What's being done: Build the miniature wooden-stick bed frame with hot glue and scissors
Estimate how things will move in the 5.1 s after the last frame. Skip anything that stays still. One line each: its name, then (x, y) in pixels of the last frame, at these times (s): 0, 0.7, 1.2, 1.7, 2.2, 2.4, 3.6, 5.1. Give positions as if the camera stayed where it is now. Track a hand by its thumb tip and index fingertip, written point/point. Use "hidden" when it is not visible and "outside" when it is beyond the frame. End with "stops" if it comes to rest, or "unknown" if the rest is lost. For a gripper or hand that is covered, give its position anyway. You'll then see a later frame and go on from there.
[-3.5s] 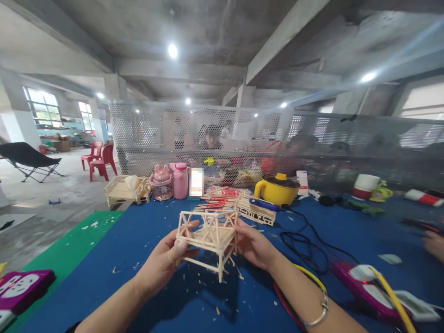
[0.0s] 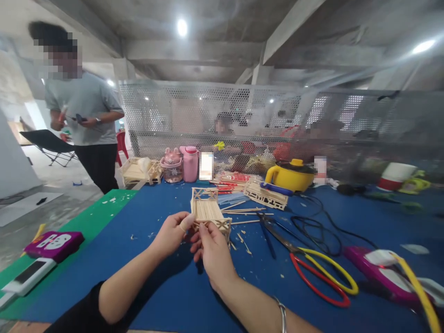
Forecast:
left hand: (198, 213)/(195, 227) (193, 210)/(194, 221) (203, 226)/(204, 225) (202, 231)/(208, 228) (195, 235)/(202, 234) (202, 237)/(201, 235) (188, 244)/(192, 246) (201, 229)/(200, 220)
right hand: (198, 220)/(194, 227) (214, 236)/(207, 222) (212, 218)/(206, 218) stops

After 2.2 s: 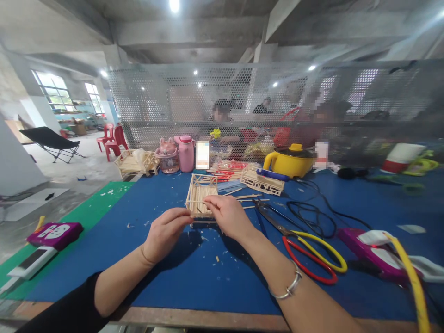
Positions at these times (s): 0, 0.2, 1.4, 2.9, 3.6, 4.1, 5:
left hand: (187, 221)/(193, 220) (194, 223)/(193, 221) (181, 230)/(186, 232) (194, 216)/(193, 208) (193, 225)/(196, 220) (199, 220)/(202, 210) (161, 230)/(170, 218)

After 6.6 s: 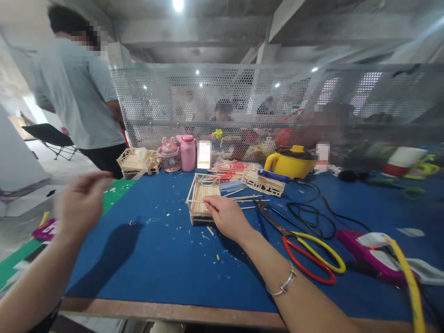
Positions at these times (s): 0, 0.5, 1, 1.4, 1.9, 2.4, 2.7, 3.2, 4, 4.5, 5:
miniature wooden-stick bed frame: (204, 197) (203, 197) (204, 197) (205, 197) (205, 194) (199, 188) (196, 187) (186, 182) (197, 194) (201, 198) (202, 195)
right hand: (207, 204)/(199, 202) (213, 206)/(201, 193) (212, 205)/(202, 201) (210, 198)/(205, 200) (233, 193)/(227, 191) (230, 218)/(227, 223) (238, 217)/(245, 226) (256, 198)/(254, 198) (225, 214)/(220, 214) (246, 229)/(240, 233) (233, 225)/(231, 230)

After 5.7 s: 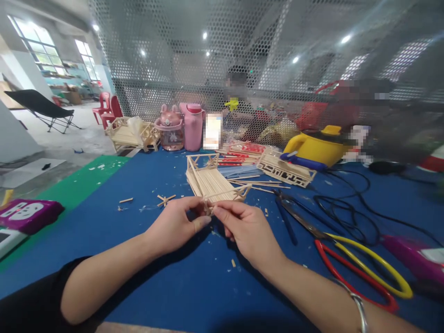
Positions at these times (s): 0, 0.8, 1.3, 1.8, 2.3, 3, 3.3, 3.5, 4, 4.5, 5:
scissors with red and yellow handles: (325, 240) (325, 240) (331, 248) (322, 295) (309, 299) (308, 300) (310, 305) (308, 307) (331, 279) (315, 257) (312, 262)
short wooden stick piece: (211, 208) (236, 248) (257, 244) (268, 260) (268, 260) (272, 267) (275, 269) (272, 268) (259, 253) (272, 263) (262, 252)
left hand: (208, 217)/(210, 215) (226, 250)/(237, 247) (279, 254)/(266, 246) (288, 268)/(276, 265) (275, 269)/(280, 279) (276, 281)/(292, 290) (272, 283)/(299, 287) (275, 283)/(291, 289) (276, 259)/(264, 256) (276, 276)/(276, 269) (269, 256)/(266, 269)
right hand: (213, 206)/(209, 208) (241, 246)/(230, 242) (350, 264)/(328, 235) (312, 325)/(296, 276) outside/(284, 286) outside/(283, 286) outside/(283, 297) outside/(282, 302) (298, 275)/(289, 260) (280, 254)/(272, 236) (280, 261)/(274, 245)

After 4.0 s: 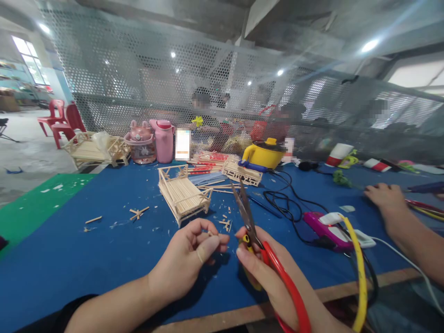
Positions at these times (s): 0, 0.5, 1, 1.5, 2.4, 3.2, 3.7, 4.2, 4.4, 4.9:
scissors with red and yellow handles: (255, 241) (246, 230) (245, 233) (236, 251) (234, 254) (237, 258) (264, 238) (269, 227) (270, 230) (270, 230)
short wooden stick piece: (214, 236) (223, 241) (219, 237) (216, 232) (216, 235) (218, 239) (216, 234) (220, 239) (207, 231) (182, 208)
left hand: (224, 237)/(219, 238) (225, 249)/(226, 245) (222, 237)/(223, 249) (218, 234)/(224, 238) (214, 240)/(225, 246) (214, 242)/(224, 249) (217, 236)/(222, 242) (219, 238)/(217, 257) (205, 229)/(204, 253) (184, 221)/(179, 213)
right hand: (236, 244)/(236, 238) (226, 233)/(225, 223) (227, 238)/(225, 228) (225, 298)/(229, 257) (219, 282)/(222, 254) (225, 274)/(227, 264) (257, 248)/(259, 231) (263, 229)/(258, 220) (209, 233)/(202, 233) (186, 208)/(179, 207)

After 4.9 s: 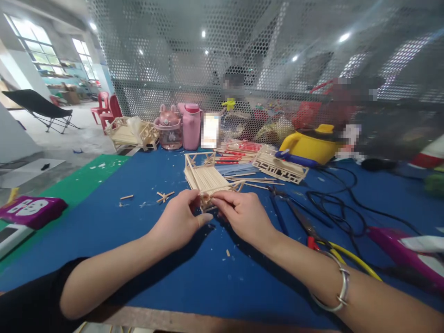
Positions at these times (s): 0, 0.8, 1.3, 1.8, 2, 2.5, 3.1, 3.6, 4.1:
scissors with red and yellow handles: (316, 241) (316, 241) (319, 238) (297, 267) stops
blue hot glue gun: (298, 159) (298, 159) (298, 159) (288, 157) (294, 146) (264, 203) (240, 200) stops
short wooden stick piece: (207, 199) (198, 193) (200, 201) (201, 202) (199, 200) (200, 202) stops
left hand: (209, 213)/(204, 203) (199, 196)/(201, 200) (201, 204)/(202, 206) (201, 204)/(201, 207) (202, 205)/(201, 206) (202, 208)/(199, 206) (201, 212)/(196, 197) (201, 213)/(194, 199) (201, 213)/(193, 201)
right hand: (213, 200)/(204, 198) (241, 235)/(229, 230) (314, 242)/(312, 219) (277, 162)/(284, 160) (289, 155)/(295, 158) (255, 216)/(251, 221) (235, 212)/(225, 205) (234, 210)/(222, 198) (235, 213)/(224, 201)

